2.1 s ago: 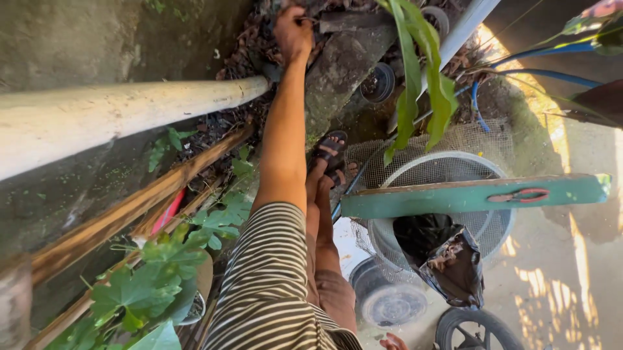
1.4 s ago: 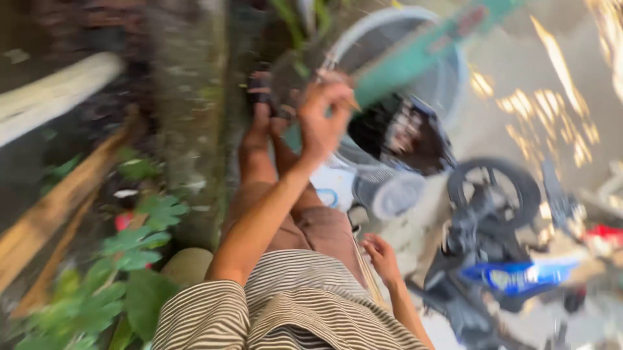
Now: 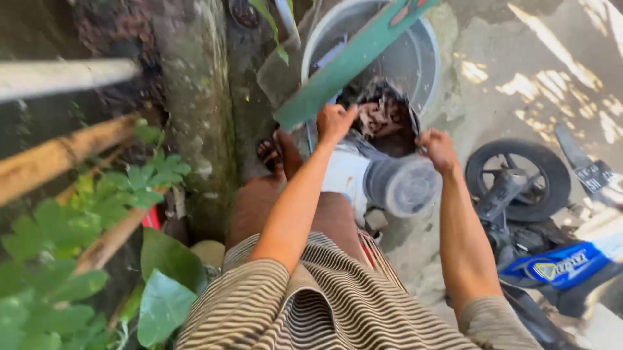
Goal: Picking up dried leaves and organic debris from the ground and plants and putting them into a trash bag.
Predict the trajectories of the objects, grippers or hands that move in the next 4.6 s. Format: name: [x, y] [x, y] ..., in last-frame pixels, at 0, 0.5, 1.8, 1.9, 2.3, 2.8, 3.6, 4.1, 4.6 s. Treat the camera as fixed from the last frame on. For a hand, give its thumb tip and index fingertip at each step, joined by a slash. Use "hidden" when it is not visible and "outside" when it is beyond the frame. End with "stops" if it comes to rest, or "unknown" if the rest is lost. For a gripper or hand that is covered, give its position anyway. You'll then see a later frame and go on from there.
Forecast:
black plastic trash bag: [385, 119] [392, 117] [402, 133] stops
left hand: [356, 110]/[346, 116] [352, 109]/[356, 97] [141, 123]/[147, 123] [143, 125]/[148, 124] [140, 130]/[147, 132] [308, 154]/[304, 152] [234, 115]/[234, 114] [134, 61]/[116, 24] [123, 49]/[112, 40]
right hand: [419, 138]/[421, 140] [459, 125]/[464, 123] [393, 221]/[393, 217] [395, 219]/[395, 216] [372, 196]/[371, 194] [323, 154]/[327, 139] [420, 151]/[428, 143] [447, 151]/[448, 145] [437, 156]/[435, 149]

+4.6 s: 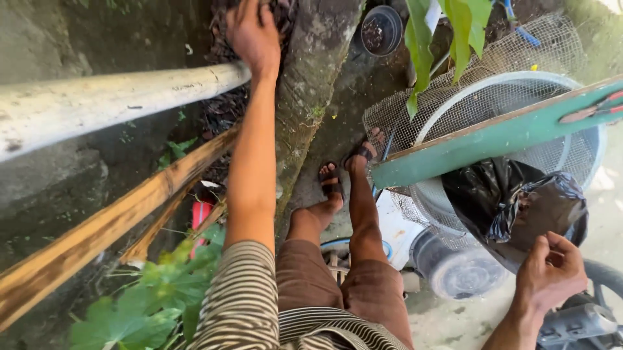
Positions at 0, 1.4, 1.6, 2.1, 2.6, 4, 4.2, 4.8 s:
left hand: [269, 9]/outside [572, 236]/[577, 226] [537, 247]/[541, 233] [353, 177]/[349, 149] [319, 151]/[311, 133] [321, 157]/[321, 149] [322, 158]/[323, 151] [331, 162]/[331, 153]
right hand: [545, 247]/[544, 239] [568, 259]/[615, 266] [574, 261]/[607, 264] [501, 173]/[523, 162] [376, 133]/[384, 116] [241, 3]/[236, 3] [250, 17]/[248, 11] [241, 1]/[240, 5]

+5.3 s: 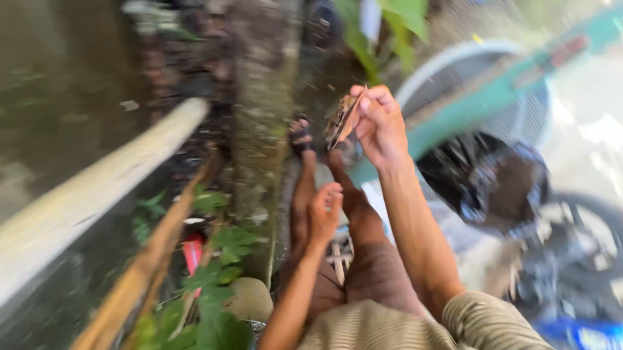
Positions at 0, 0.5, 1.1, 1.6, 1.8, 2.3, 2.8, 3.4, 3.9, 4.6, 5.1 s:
bunch of dried brown leaves: [344, 119] [509, 204] hidden hidden hidden hidden hidden hidden hidden hidden hidden
curled dried brown leaf: hidden hidden hidden hidden hidden [167, 97] [411, 167] [490, 184] stops
left hand: [337, 192]/[337, 184] [342, 191]/[342, 183] [243, 104]/[239, 95] [177, 76]/[167, 69] [169, 74]/[170, 75] [170, 103]/[162, 104] [442, 181]/[440, 178] [441, 201]/[439, 199] [307, 116]/[306, 122] outside outside
right hand: [368, 99]/[369, 99] [534, 204]/[543, 201] [538, 203]/[542, 191] [565, 206]/[573, 191] [568, 211]/[570, 198] [542, 204]/[538, 193] [465, 199]/[482, 174] [516, 211]/[531, 205] [513, 204]/[518, 198] [521, 200]/[525, 191] [511, 192]/[515, 187]

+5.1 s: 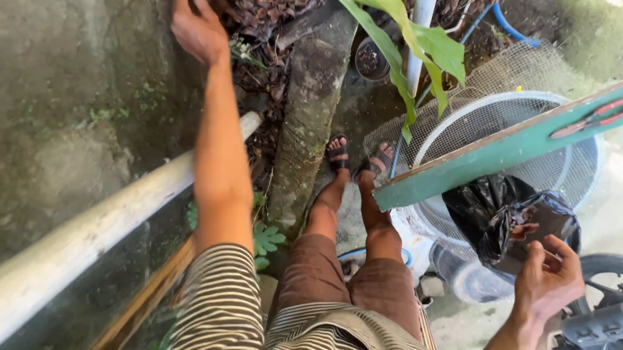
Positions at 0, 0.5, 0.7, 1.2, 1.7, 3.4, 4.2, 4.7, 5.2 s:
black plastic trash bag: [510, 222] [510, 222] [510, 222] [510, 222] [510, 222] [510, 222] [510, 222] [503, 227] [521, 235]
narrow dried tan leaf: hidden [402, 145] [478, 216] [534, 234] hidden hidden hidden hidden hidden
handful of dried leaves and stems: hidden hidden hidden hidden hidden hidden [541, 241] [517, 230] hidden
left hand: outside [411, 158]/[407, 153] [473, 226]/[474, 215] [474, 257]/[472, 232] [341, 164]/[332, 147] unknown
right hand: [539, 250]/[545, 246] [493, 228]/[518, 212] [476, 236]/[496, 217] [541, 242]/[552, 236] [513, 240]/[525, 235] [537, 250]/[545, 245] [534, 251]/[575, 250] [529, 258]/[533, 264] [573, 277]/[586, 284]

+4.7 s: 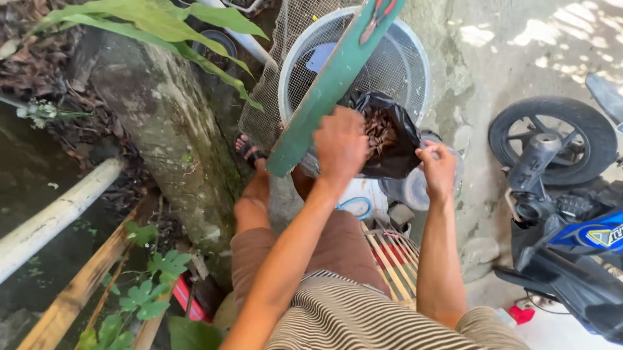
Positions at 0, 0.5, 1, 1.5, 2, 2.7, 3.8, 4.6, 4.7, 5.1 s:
black plastic trash bag: [386, 134] [386, 133] [363, 142] [363, 142] [363, 142] [363, 142] [374, 272] outside stops
handful of dried leaves: hidden hidden hidden hidden hidden [176, 114] [362, 186] hidden hidden hidden
left hand: [363, 133]/[355, 122] [357, 150]/[353, 145] [278, 143]/[280, 143] [75, 65]/[28, 58] [67, 68]/[74, 77] [186, 122]/[188, 117] [350, 275]/[336, 251] [268, 245]/[246, 236] [223, 248]/[195, 242] [349, 271]/[324, 230]
right hand: [421, 147]/[425, 150] [451, 142]/[460, 142] [469, 137]/[476, 124] [463, 129]/[467, 117] [471, 140]/[476, 126] [399, 164]/[405, 154] [378, 212]/[376, 207] [422, 183]/[437, 162] [429, 202]/[443, 184] [404, 220]/[410, 216]

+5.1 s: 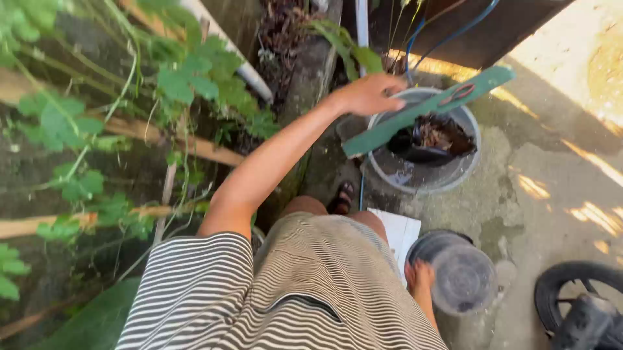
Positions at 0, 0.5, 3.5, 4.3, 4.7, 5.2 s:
bunch of dried brown leaves: hidden hidden hidden [266, 101] [344, 126] [441, 177]
left hand: [400, 108]/[397, 95] [274, 156]/[269, 133] unknown
right hand: [417, 253]/[423, 255] [393, 185]/[397, 175] [246, 121]/[249, 122] [270, 102]/[272, 101] [349, 132]/[351, 132] [452, 174]/[457, 177]

